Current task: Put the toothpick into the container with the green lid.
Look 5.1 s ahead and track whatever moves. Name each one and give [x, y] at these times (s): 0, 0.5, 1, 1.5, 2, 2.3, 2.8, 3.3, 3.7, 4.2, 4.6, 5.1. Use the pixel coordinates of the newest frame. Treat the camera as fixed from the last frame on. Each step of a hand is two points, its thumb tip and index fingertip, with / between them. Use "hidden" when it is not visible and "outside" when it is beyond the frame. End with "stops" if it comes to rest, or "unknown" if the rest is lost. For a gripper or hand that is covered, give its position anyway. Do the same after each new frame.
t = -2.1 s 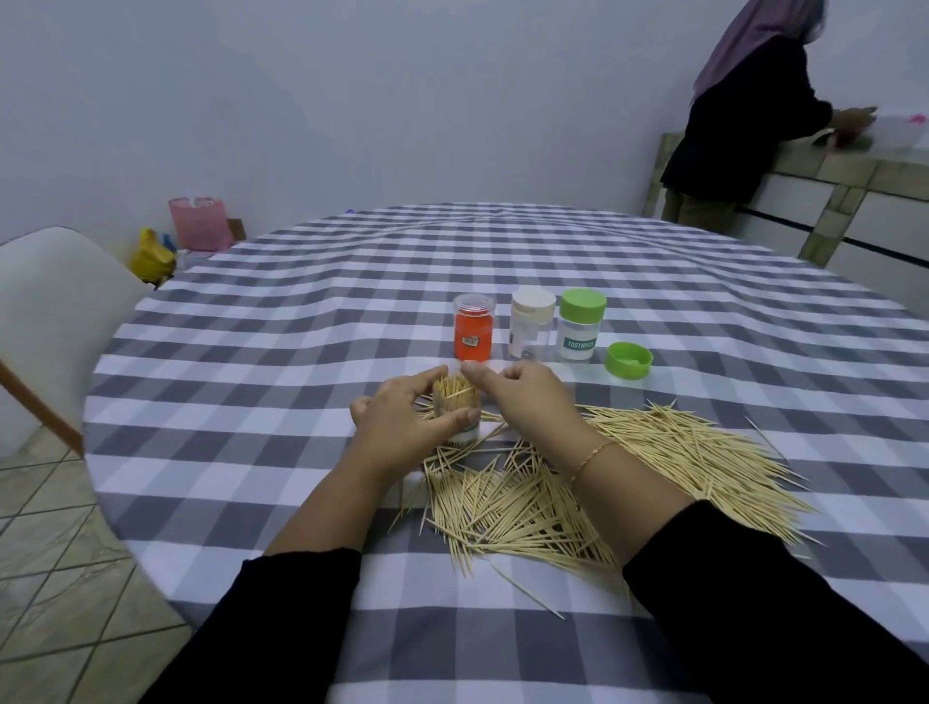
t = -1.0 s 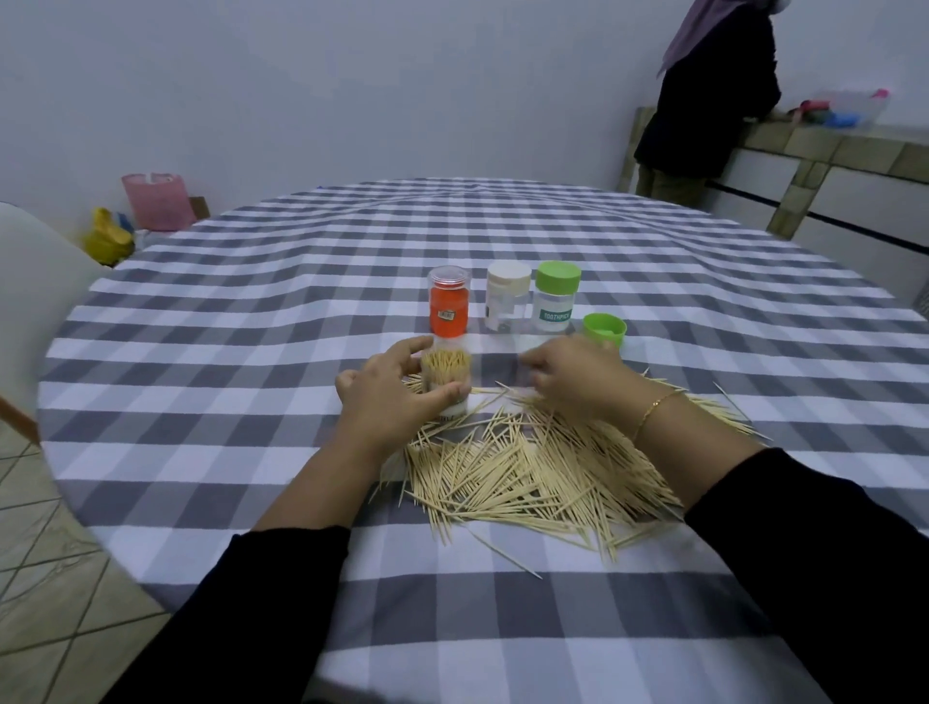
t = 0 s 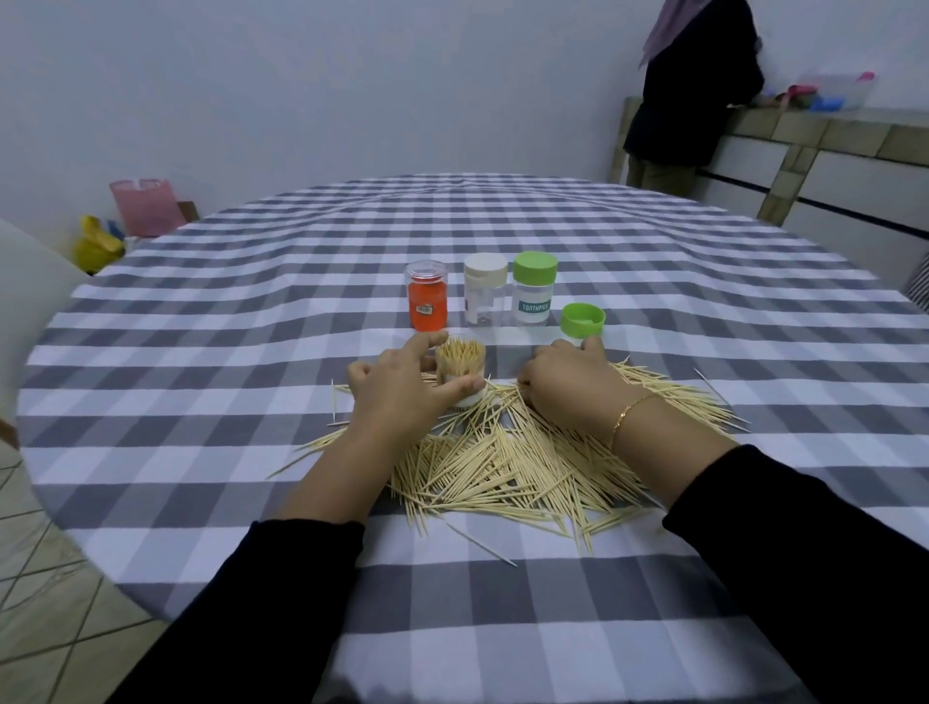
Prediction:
small bunch of toothpicks: hidden [504, 373] [517, 334] [482, 278] [461, 334] [463, 339] hidden hidden hidden hidden hidden hidden
left hand: [482, 363]/[441, 323] [477, 369]/[440, 323] [477, 372]/[440, 322] [478, 372]/[441, 321] [478, 371]/[443, 318] [479, 371]/[442, 318] [475, 369]/[447, 324] [456, 371]/[446, 336] [456, 370]/[453, 339] [456, 365]/[448, 313] [451, 368]/[440, 322] [459, 373]/[446, 325]
right hand: [533, 377]/[526, 384] [529, 365]/[525, 376] [518, 334]/[512, 356] [478, 283]/[467, 293] [457, 336]/[442, 336] [482, 339]/[449, 312] [431, 319]/[427, 280] [432, 330]/[427, 286] [437, 328]/[427, 331] [434, 339]/[440, 298] [439, 353]/[434, 300] [429, 352]/[443, 300]

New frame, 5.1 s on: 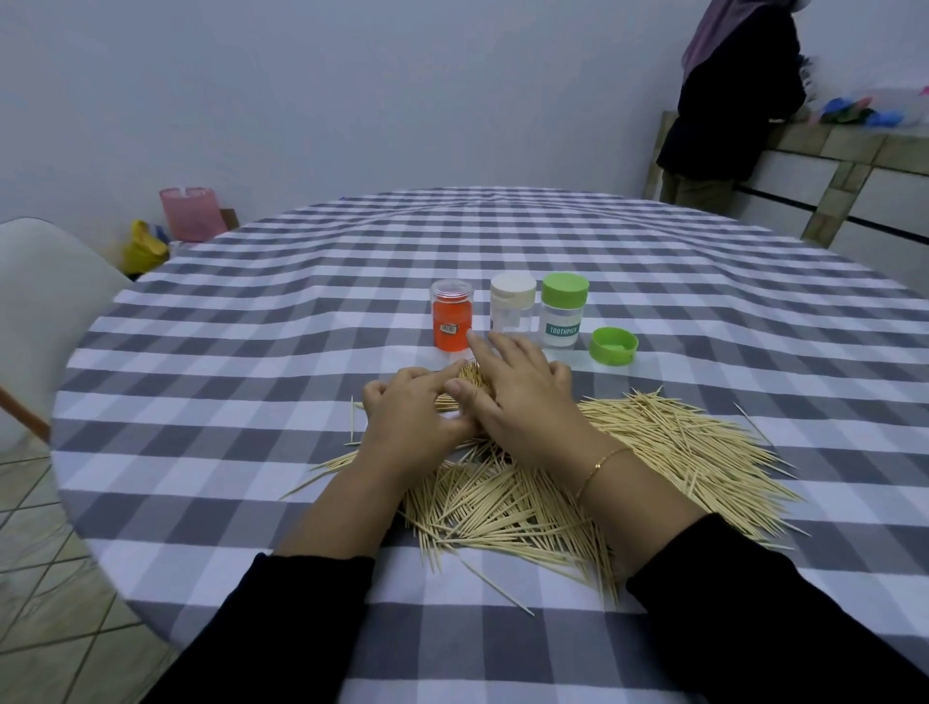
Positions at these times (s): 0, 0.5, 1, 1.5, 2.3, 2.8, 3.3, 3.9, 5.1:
open clear toothpick container: [472, 396] [484, 397] [486, 399] stops
small bunch of toothpicks: hidden hidden hidden hidden [407, 286] [472, 336] [489, 357] [493, 371] [491, 377]
left hand: [481, 398]/[470, 346] [472, 415]/[476, 378] [427, 404]/[436, 390] [427, 393]/[421, 403] [415, 280]/[430, 288] [484, 334]/[497, 340] [508, 360]/[506, 348] [494, 354]/[501, 345] [488, 354]/[490, 352]
right hand: [451, 376]/[468, 321] [465, 402]/[490, 318] [478, 396]/[506, 317] [482, 400]/[506, 322] [482, 401]/[504, 323] [484, 400]/[504, 322] [486, 398]/[506, 322] [483, 393]/[506, 316] [496, 358]/[476, 324]

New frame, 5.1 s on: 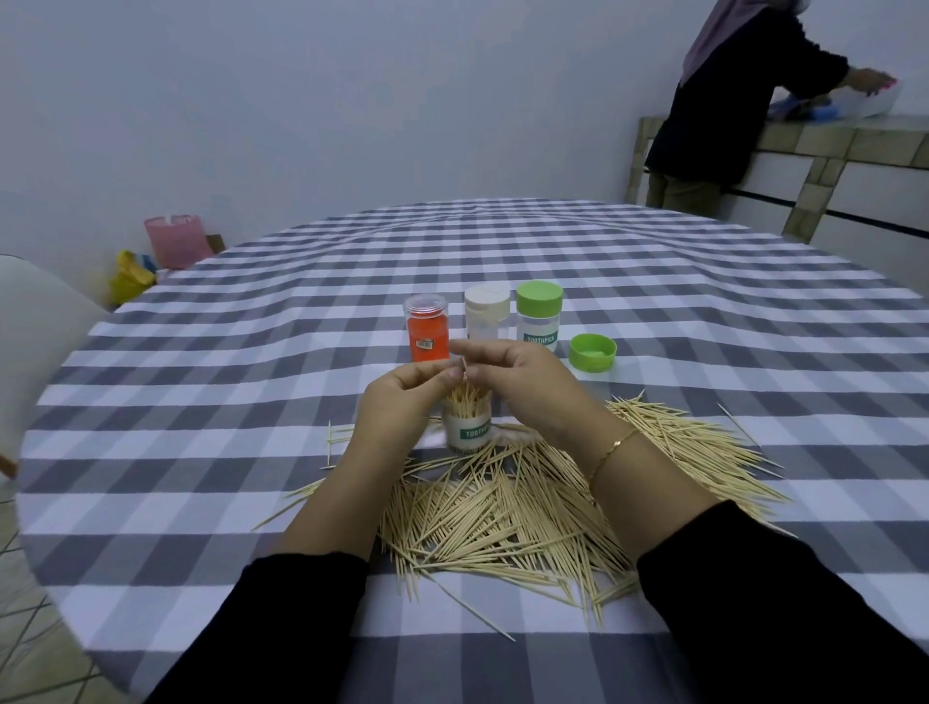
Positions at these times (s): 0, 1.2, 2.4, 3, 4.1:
small bunch of toothpicks: hidden hidden [519, 331] [485, 349] [468, 386]
left hand: [461, 368]/[463, 365] [484, 370]/[480, 332] [489, 411]/[468, 337] [492, 414]/[470, 341] [493, 418]/[451, 317]
right hand: [469, 372]/[448, 337] [560, 445]/[560, 447] [522, 310]/[513, 306] [482, 335]/[470, 336] [479, 343]/[463, 326]

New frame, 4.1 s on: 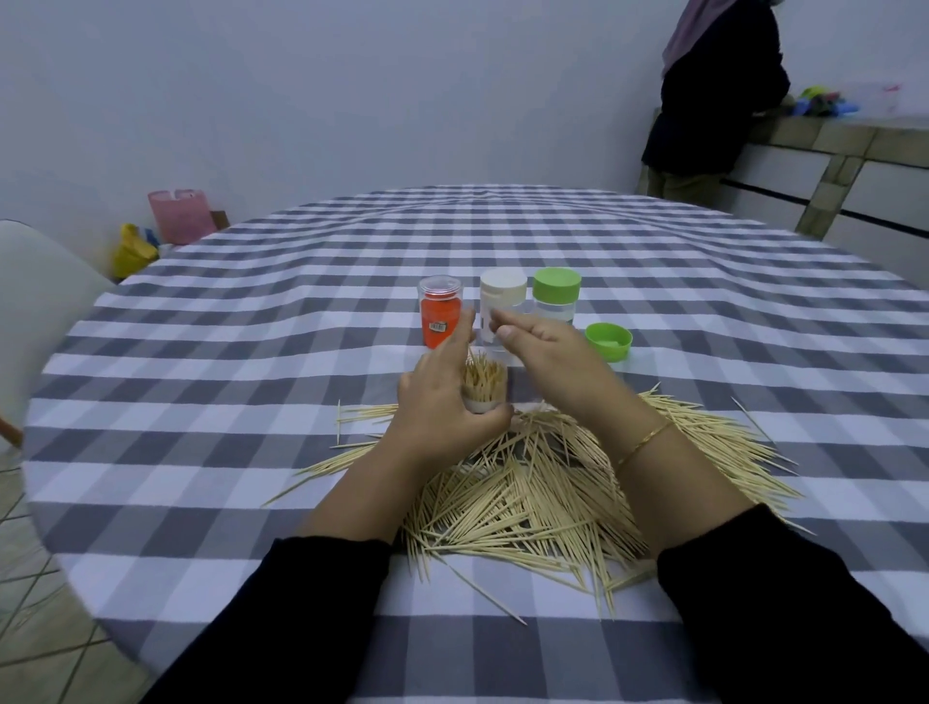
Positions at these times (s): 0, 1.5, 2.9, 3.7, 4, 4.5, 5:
small bunch of toothpicks: hidden [559, 360] [532, 302] [498, 347] [491, 371] hidden hidden
right hand: [497, 327]/[480, 309] [557, 358]/[552, 372] [522, 296]/[526, 280] [483, 339]/[472, 315] [494, 335]/[470, 329] [519, 373]/[508, 336] [471, 360]/[459, 315]

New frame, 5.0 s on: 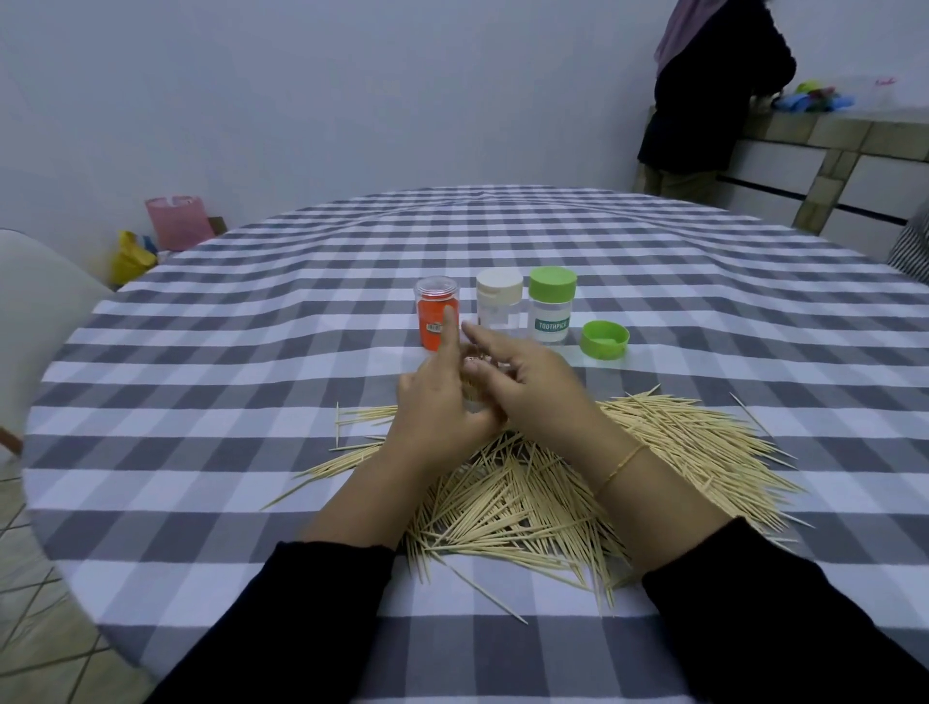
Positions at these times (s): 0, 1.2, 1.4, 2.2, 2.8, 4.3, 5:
small bunch of toothpicks: hidden hidden hidden [529, 371] [547, 336] [485, 360] [487, 369]
left hand: [506, 395]/[451, 298] [510, 387]/[461, 310] [510, 389]/[462, 310] [510, 388]/[461, 309] [510, 388]/[461, 309] [508, 388]/[459, 305] [510, 379]/[488, 308]
right hand: [467, 360]/[455, 315] [547, 412]/[543, 403] [548, 404]/[537, 396] [554, 368]/[540, 367] [541, 320]/[532, 321] [484, 345]/[489, 317] [487, 344]/[494, 307]

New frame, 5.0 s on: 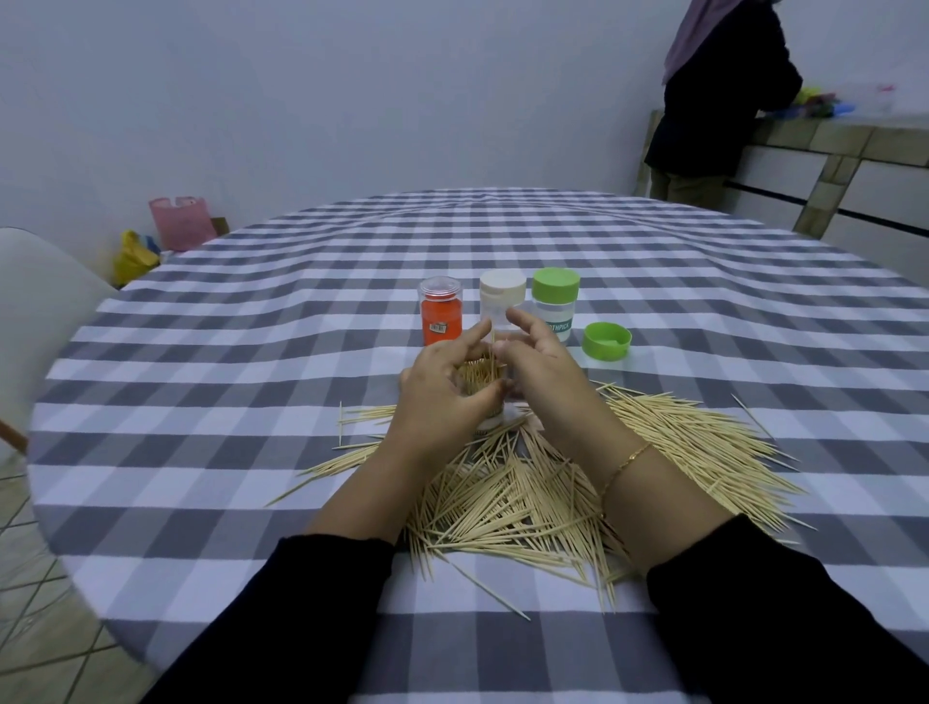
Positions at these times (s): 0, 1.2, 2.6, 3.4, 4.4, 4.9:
small bunch of toothpicks: hidden hidden [587, 428] [565, 371] [498, 351] hidden
left hand: [514, 379]/[493, 308] [503, 364]/[497, 344] [509, 385]/[496, 322] [511, 382]/[492, 321] [510, 390]/[450, 308] [509, 387]/[450, 307]
right hand: [491, 344]/[498, 308] [491, 344]/[479, 321] [582, 444]/[588, 425] [553, 349]/[545, 364] [489, 344]/[487, 304] [490, 347]/[481, 311]

